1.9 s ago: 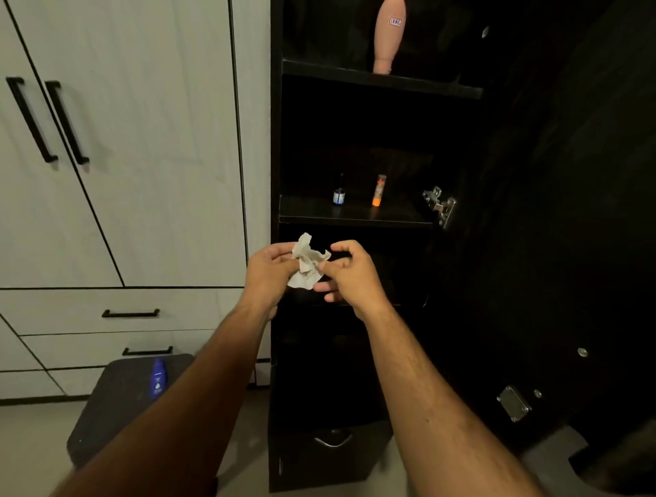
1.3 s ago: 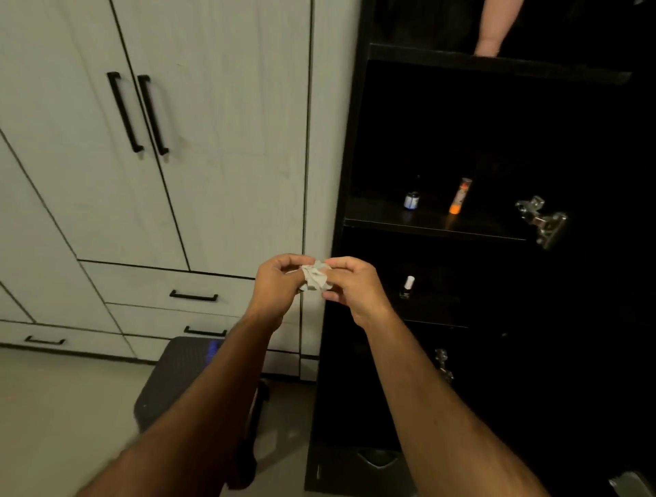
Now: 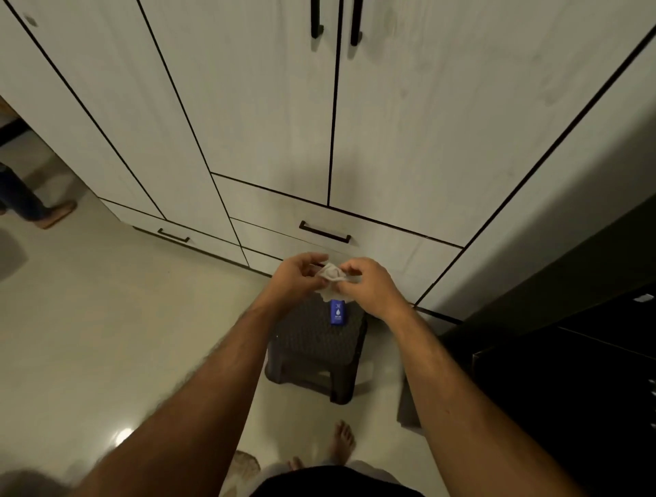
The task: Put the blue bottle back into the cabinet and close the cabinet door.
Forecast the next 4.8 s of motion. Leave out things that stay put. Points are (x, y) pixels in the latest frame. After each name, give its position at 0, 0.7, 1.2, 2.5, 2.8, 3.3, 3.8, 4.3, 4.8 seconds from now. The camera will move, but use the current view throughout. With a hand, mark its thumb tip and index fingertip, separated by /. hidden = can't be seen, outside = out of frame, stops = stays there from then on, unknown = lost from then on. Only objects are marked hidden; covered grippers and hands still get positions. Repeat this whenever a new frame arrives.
crumpled white tissue: (332, 279) (304, 308) stops
blue Nivea bottle: (337, 310) (337, 310) (337, 310) (338, 297) (345, 258) (395, 55) hidden hidden outside
left hand: (323, 283)/(326, 257) (298, 304)/(298, 295) (294, 304)/(293, 300) (334, 302)/(333, 298) (339, 270)/(337, 260) (383, 92)/(380, 64) outside unknown
right hand: (329, 283)/(333, 274) (308, 305)/(310, 303) (308, 310)/(310, 309) (343, 300)/(343, 296) (351, 268)/(353, 259) (403, 78)/(416, 62) outside unknown

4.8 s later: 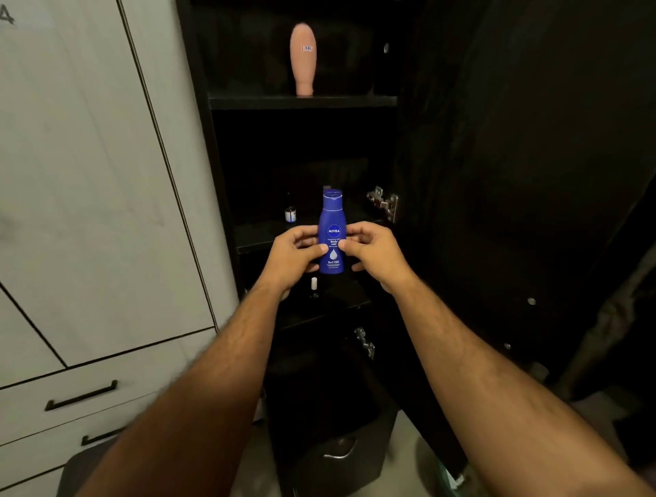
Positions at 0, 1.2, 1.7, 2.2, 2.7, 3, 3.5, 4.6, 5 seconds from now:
blue Nivea bottle: (332, 233) (332, 354) (325, 379) (319, 349) (314, 340) (312, 339) (313, 339) (316, 343) (316, 343)
left hand: (327, 245)/(321, 228) (330, 366)/(324, 358) (320, 393)/(316, 383) (313, 361)/(307, 350) (310, 348)/(302, 340) (308, 348)/(300, 338) (308, 347)/(301, 339) (326, 402)/(302, 381) (330, 437)/(305, 403)
right hand: (338, 241)/(340, 229) (338, 358)/(336, 351) (332, 390)/(329, 382) (323, 359)/(321, 352) (319, 346)/(318, 341) (317, 345)/(317, 339) (318, 347)/(317, 340) (332, 391)/(331, 369) (358, 424)/(357, 390)

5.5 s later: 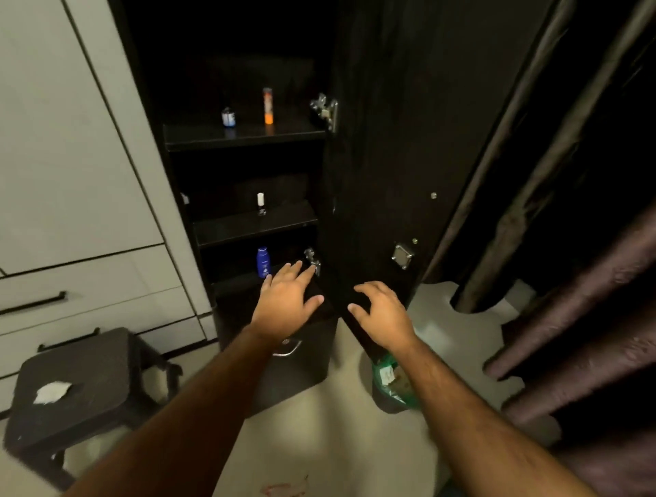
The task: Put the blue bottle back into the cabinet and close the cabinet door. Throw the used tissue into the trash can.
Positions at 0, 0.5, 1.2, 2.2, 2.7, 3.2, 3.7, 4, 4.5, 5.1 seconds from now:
black mirrored cabinet door: (410, 133) (410, 133) (398, 118) (276, 119) (266, 91) (265, 80) (272, 79) (272, 83) (250, 301) (250, 301)
left hand: (320, 294)/(310, 260) (434, 215)/(414, 177) (439, 213)/(414, 158) (246, 198)/(229, 171) (177, 166)/(137, 133) (163, 147)/(118, 123) (161, 138)/(123, 120) (160, 140)/(126, 127) (125, 270)/(101, 265) (7, 383)/outside
right hand: (350, 304)/(355, 286) (437, 265)/(432, 259) (428, 215)/(416, 216) (260, 219)/(261, 218) (196, 198)/(201, 202) (175, 180)/(186, 184) (171, 169)/(180, 172) (171, 171)/(179, 174) (176, 259)/(180, 264) (64, 342)/(73, 341)

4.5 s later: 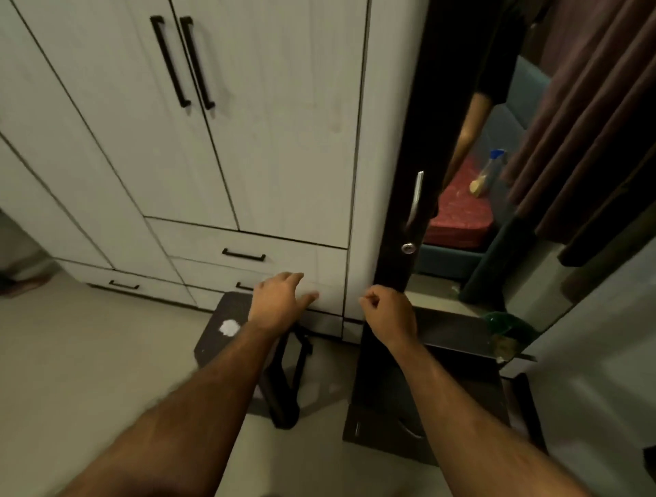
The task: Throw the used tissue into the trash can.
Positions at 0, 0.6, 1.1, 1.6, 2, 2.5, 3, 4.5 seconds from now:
crumpled white tissue: (230, 328) (230, 328) (230, 328) (232, 327) (241, 316) (283, 306) (435, 392) outside
left hand: (317, 290)/(301, 271) (211, 324)/(207, 311) (208, 336)/(206, 328) (226, 323)/(225, 320) (235, 311)/(237, 312) (275, 303)/(280, 300) (426, 381)/(427, 383) outside
right hand: (364, 298)/(365, 304) (252, 314)/(257, 315) (232, 338)/(237, 337) (237, 327)/(242, 321) (244, 315)/(244, 315) (285, 308)/(288, 305) (442, 403)/(443, 391) outside

